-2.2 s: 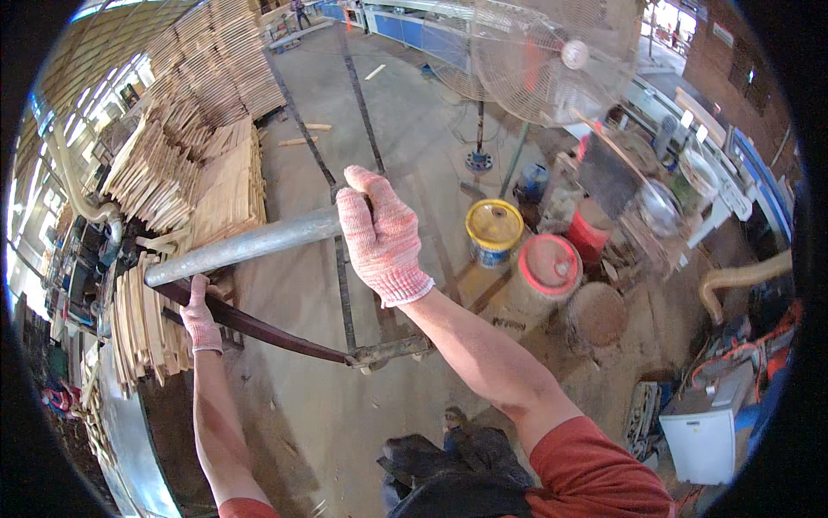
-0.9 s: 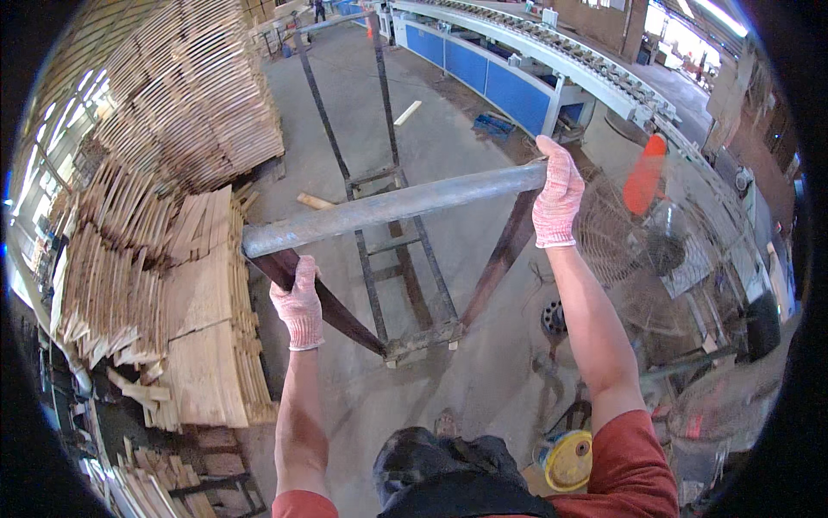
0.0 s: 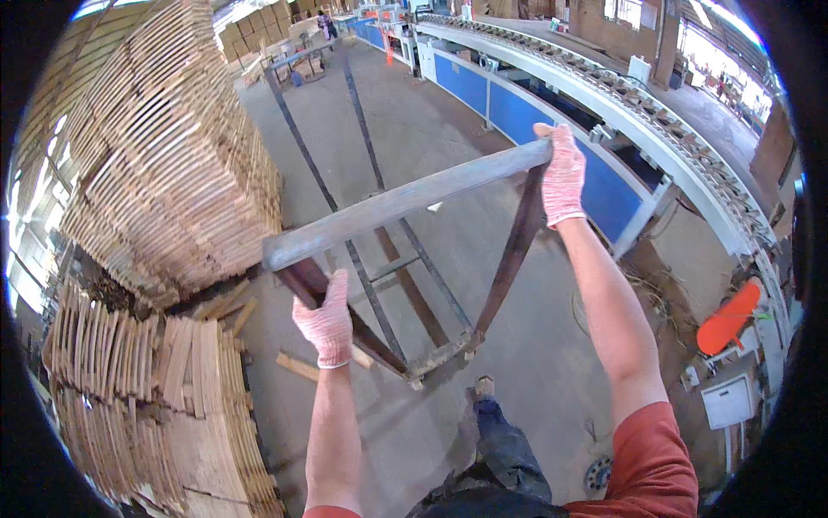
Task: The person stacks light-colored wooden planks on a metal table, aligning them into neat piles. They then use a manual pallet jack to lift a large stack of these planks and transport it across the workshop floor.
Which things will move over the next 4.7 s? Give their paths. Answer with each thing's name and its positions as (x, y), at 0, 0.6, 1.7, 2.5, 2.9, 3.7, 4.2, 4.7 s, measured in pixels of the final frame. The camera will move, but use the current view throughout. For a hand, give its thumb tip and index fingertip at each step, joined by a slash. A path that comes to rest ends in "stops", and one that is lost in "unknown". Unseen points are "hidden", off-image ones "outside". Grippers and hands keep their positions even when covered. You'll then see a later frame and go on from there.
empty metal frame cart: (392, 265) (349, 108) (312, 62) (288, 64) (275, 62) (246, 71) (228, 77) (206, 93)
left hand: (338, 276)/(328, 278) (295, 136)/(293, 140) (308, 69)/(305, 70) (295, 60)/(293, 62) (277, 61)/(276, 63) (248, 71)/(247, 72) (227, 80)/(226, 81) (211, 90)/(210, 91)
right hand: (562, 127)/(536, 133) (395, 55)/(389, 60) (351, 30)/(347, 36) (321, 31)/(319, 34) (298, 37)/(295, 40) (263, 51)/(260, 54) (237, 62)/(235, 66) (217, 75)/(215, 78)

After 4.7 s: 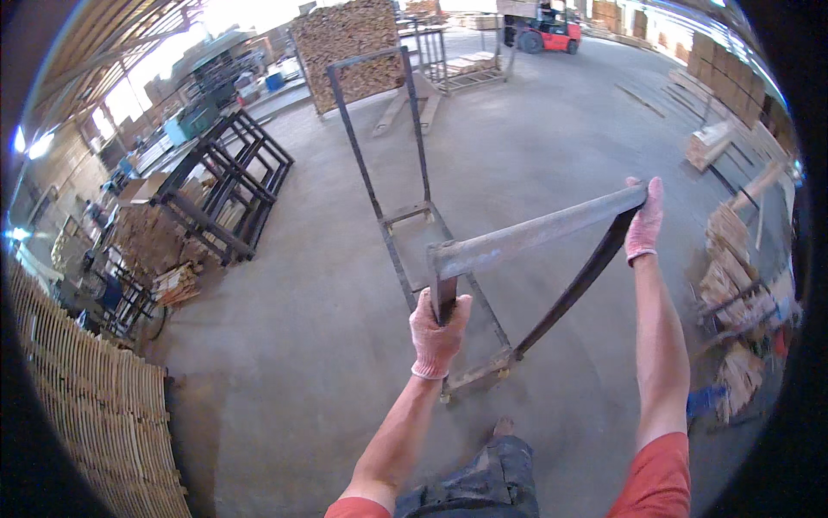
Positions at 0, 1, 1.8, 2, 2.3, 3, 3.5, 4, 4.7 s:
empty metal frame cart: (440, 265) (407, 94) (368, 71) (349, 73) (330, 74) (301, 74) (277, 81) (261, 85) (232, 95)
left hand: (466, 299)/(454, 295) (402, 108)/(399, 107) (346, 86)/(345, 86) (339, 84)/(338, 84) (322, 81)/(321, 82) (295, 80)/(294, 81) (278, 80)/(277, 82) (263, 83)/(262, 85) (235, 95)/(233, 96)
right hand: (659, 185)/(639, 179) (470, 59)/(461, 65) (388, 49)/(383, 55) (376, 50)/(373, 55) (356, 49)/(352, 54) (319, 53)/(316, 58) (297, 58)/(295, 61) (278, 65)/(276, 69) (244, 78)/(242, 82)

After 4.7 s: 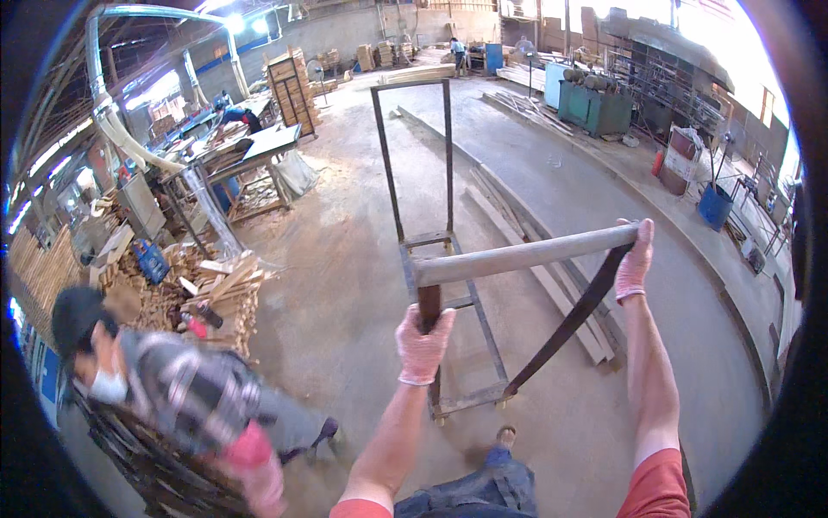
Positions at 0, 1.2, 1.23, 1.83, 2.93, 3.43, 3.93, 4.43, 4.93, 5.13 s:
empty metal frame cart: (453, 287) (415, 108) (416, 106) (394, 91) (366, 79) (359, 74) (357, 71) stops
left hand: (451, 314)/(438, 313) (393, 116)/(392, 118) (392, 114)/(390, 117) (362, 99)/(361, 101) (344, 87)/(344, 90) (348, 80)/(347, 83) (343, 76)/(342, 78) stops
right hand: (651, 224)/(623, 226) (457, 83)/(451, 92) (455, 83)/(449, 92) (407, 72)/(404, 77) (374, 67)/(374, 69) (374, 64)/(373, 66) (365, 63)/(365, 65) stops

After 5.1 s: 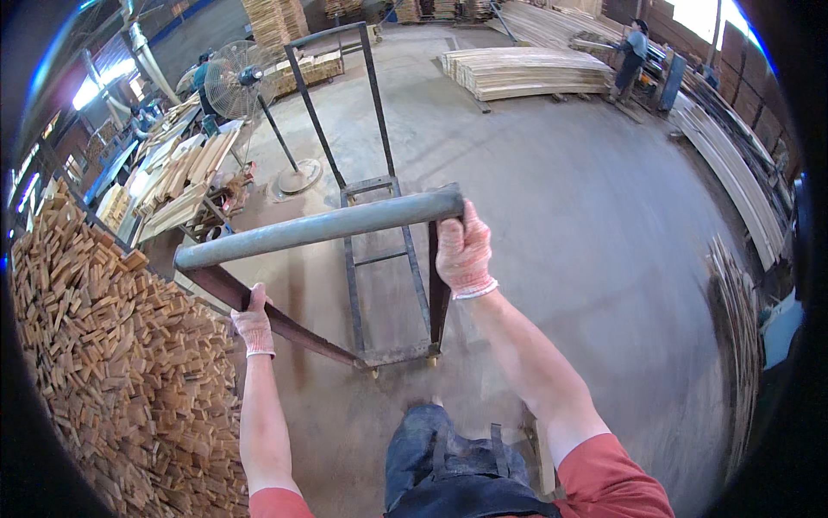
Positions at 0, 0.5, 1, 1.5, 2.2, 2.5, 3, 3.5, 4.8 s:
empty metal frame cart: (380, 254) (366, 121) (401, 72) (396, 46) (381, 41) (373, 40) (350, 43) (337, 36) (303, 61)
left hand: (259, 288)/(263, 302) (313, 161)/(308, 174) (345, 104)/(343, 113) (386, 71)/(381, 79) (407, 46)/(402, 44) (402, 37)/(396, 36) (377, 32)/(373, 31) (346, 41)/(345, 41) (314, 54)/(312, 57)
right hand: (440, 219)/(443, 196) (440, 76)/(437, 78) (433, 47)/(431, 47) (439, 28)/(436, 29) (418, 18)/(417, 21) (407, 14)/(405, 16) (376, 17)/(373, 18) (345, 26)/(342, 27) (331, 46)/(329, 51)

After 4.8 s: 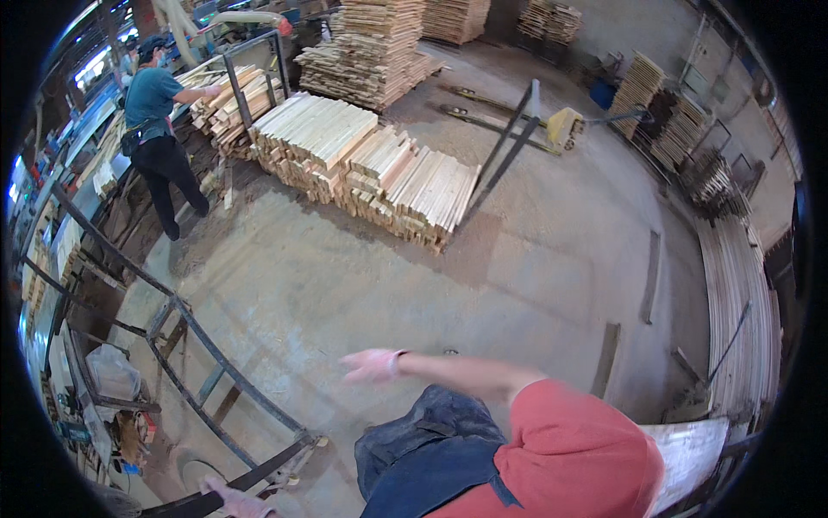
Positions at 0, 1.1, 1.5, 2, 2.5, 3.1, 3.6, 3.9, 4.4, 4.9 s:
empty metal frame cart: (207, 382) (194, 356) (184, 398) stops
metal cart loaded with light wooden planks: (360, 168) (360, 168) (360, 168) (360, 168) (419, 156) (376, 144) (357, 179) (357, 179) (357, 179) (303, 101)
left hand: (209, 476)/(204, 476) (232, 466)/(226, 473) (380, 438)/(381, 439) (469, 433)/(473, 436) (445, 476)/(451, 477) (438, 400)/(443, 402) (326, 361)/(328, 367) (243, 227)/(244, 231) (219, 90)/(222, 98) (217, 70)/(223, 73)
right hand: (347, 381)/(342, 364) (476, 258)/(478, 259) (528, 171)/(525, 164) (532, 156)/(520, 153) (523, 154)/(514, 151) (525, 163)/(519, 164) (455, 263)/(460, 269) (401, 214)/(402, 221) (368, 180)/(369, 184) (325, 224)/(322, 230)

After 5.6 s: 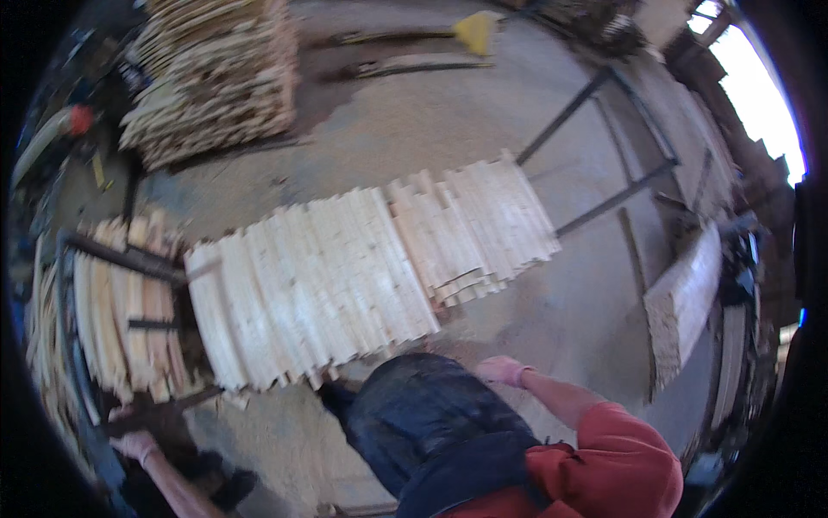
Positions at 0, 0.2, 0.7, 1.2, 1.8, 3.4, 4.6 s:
metal cart loaded with light wooden planks: (369, 269) (346, 282) (313, 320) (339, 345) (379, 351) (491, 503) outside
left hand: (109, 418)/(114, 411) (110, 438)/(118, 423) (131, 450)/(134, 432) (172, 495)/(170, 475) (231, 508)/(219, 491) outside outside
right hand: (484, 379)/(484, 378) (514, 381)/(515, 385) (494, 394)/(497, 400) (489, 367)/(492, 370) (409, 443)/(400, 435) (526, 495)/(528, 485) outside/(563, 516)

